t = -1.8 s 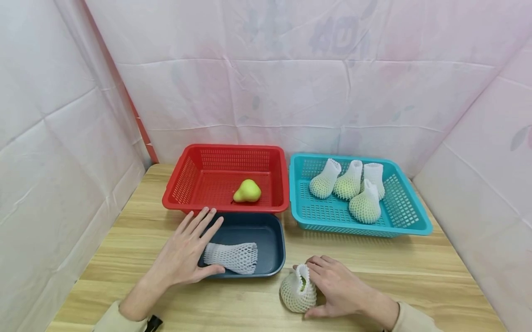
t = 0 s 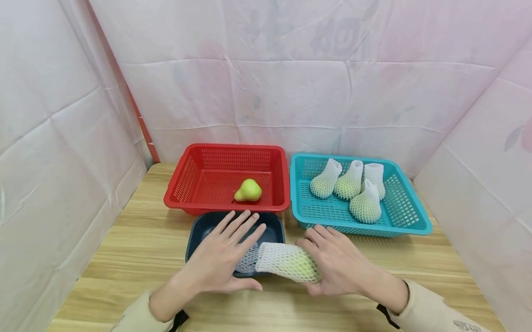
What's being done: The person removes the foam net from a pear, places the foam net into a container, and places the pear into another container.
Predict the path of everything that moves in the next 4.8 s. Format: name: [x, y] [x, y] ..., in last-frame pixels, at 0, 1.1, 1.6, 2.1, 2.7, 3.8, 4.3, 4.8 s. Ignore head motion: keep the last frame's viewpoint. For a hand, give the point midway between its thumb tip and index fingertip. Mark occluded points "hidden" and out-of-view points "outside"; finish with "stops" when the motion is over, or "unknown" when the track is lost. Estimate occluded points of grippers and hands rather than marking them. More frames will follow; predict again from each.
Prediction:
green pear: [301, 265] [285, 255] [284, 254] [282, 250] [279, 246] [279, 246] [281, 246] [283, 246]
white foam net: [287, 262] [280, 254] [280, 253] [278, 250] [275, 247] stops
left hand: [271, 260] [287, 259] [284, 253] [280, 251] [275, 250] [276, 251] [277, 251] [279, 253]
right hand: [309, 268] [294, 259] [290, 258] [289, 252] [307, 246] [300, 252] [296, 250] [296, 252]

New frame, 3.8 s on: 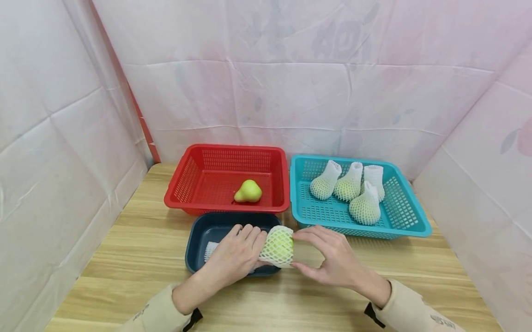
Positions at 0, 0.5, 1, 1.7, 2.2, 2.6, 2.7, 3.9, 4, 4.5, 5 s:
green pear: [278, 246] [281, 247] [283, 247] [289, 245] [296, 241] [299, 241] [300, 241] [305, 244] [305, 243] [305, 243] [294, 233]
white foam net: [275, 246] [276, 247] [276, 247] [277, 246] [269, 244] [256, 239] [251, 236] [234, 229] [234, 229] [230, 231] [225, 232]
left hand: [275, 251] [277, 252] [279, 253] [274, 252] [264, 249] [252, 246] [248, 242] [229, 237] [228, 238] [230, 235] [229, 233]
right hand: [300, 252] [295, 251] [295, 253] [300, 249] [304, 244] [309, 244] [311, 244] [317, 246] [317, 246] [316, 245] [306, 235]

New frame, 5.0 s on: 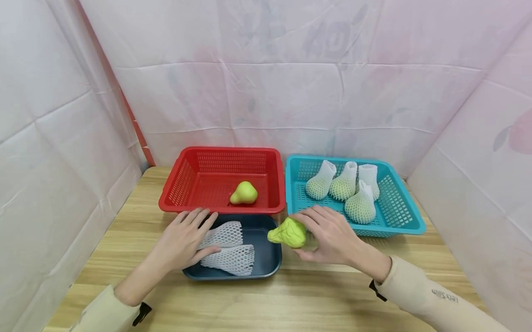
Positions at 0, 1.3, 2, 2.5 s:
green pear: [289, 233] [270, 190] [261, 196] [259, 198]
right hand: [301, 235] [276, 191] [267, 197] [266, 200]

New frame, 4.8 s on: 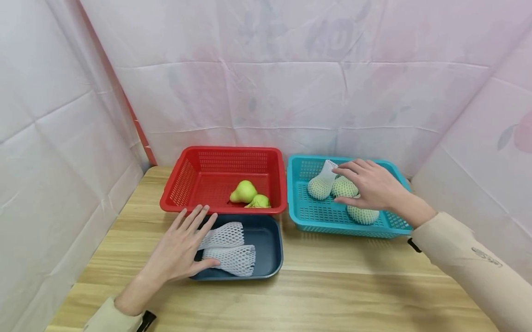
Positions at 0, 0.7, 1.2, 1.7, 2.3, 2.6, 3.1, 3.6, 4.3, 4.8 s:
green pear: [362, 212] [362, 212] [362, 212] [362, 212] [362, 212] [361, 208] [357, 207] [355, 208] [354, 207] [352, 200]
white foam net: [362, 212] [362, 212] [362, 212] [362, 212] [362, 212] [359, 202] [355, 203] [352, 205] [348, 204] [350, 197]
right hand: [343, 187] [375, 194] [382, 198] [383, 200] [381, 202] [377, 204] [371, 207] [367, 210] [368, 210] [371, 203]

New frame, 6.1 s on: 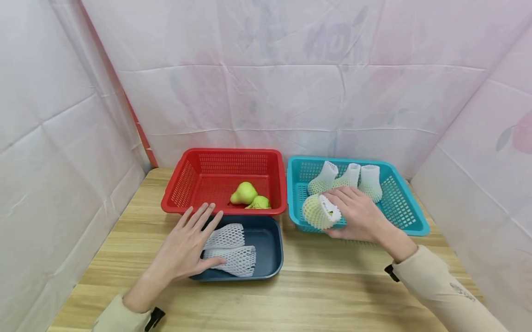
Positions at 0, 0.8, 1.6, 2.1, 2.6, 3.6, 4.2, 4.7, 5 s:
green pear: [318, 211] [292, 228] [274, 240] [270, 243] [269, 244] [266, 244] [267, 244] [269, 243] [276, 239]
white foam net: [322, 211] [297, 230] [280, 242] [277, 246] [277, 247] [273, 245] [272, 245] [274, 244] [281, 240]
left hand: [230, 240] [251, 238] [277, 243] [281, 248] [279, 248] [274, 249] [275, 250] [279, 248] [278, 241]
right hand: [334, 216] [305, 234] [286, 243] [281, 247] [279, 248] [288, 253] [281, 248] [285, 247] [294, 240]

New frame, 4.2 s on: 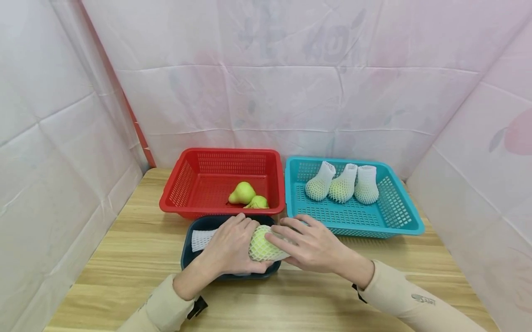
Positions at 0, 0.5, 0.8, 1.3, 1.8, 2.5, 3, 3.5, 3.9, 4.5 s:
green pear: [266, 243] [267, 242] [275, 238] [280, 237] [276, 239] [273, 243] [270, 243] stops
white foam net: [270, 244] [272, 243] [279, 239] [286, 238] [284, 240] stops
right hand: [280, 247] [284, 246] [292, 239] [298, 239] [296, 241] [290, 246] [293, 243] [296, 245] stops

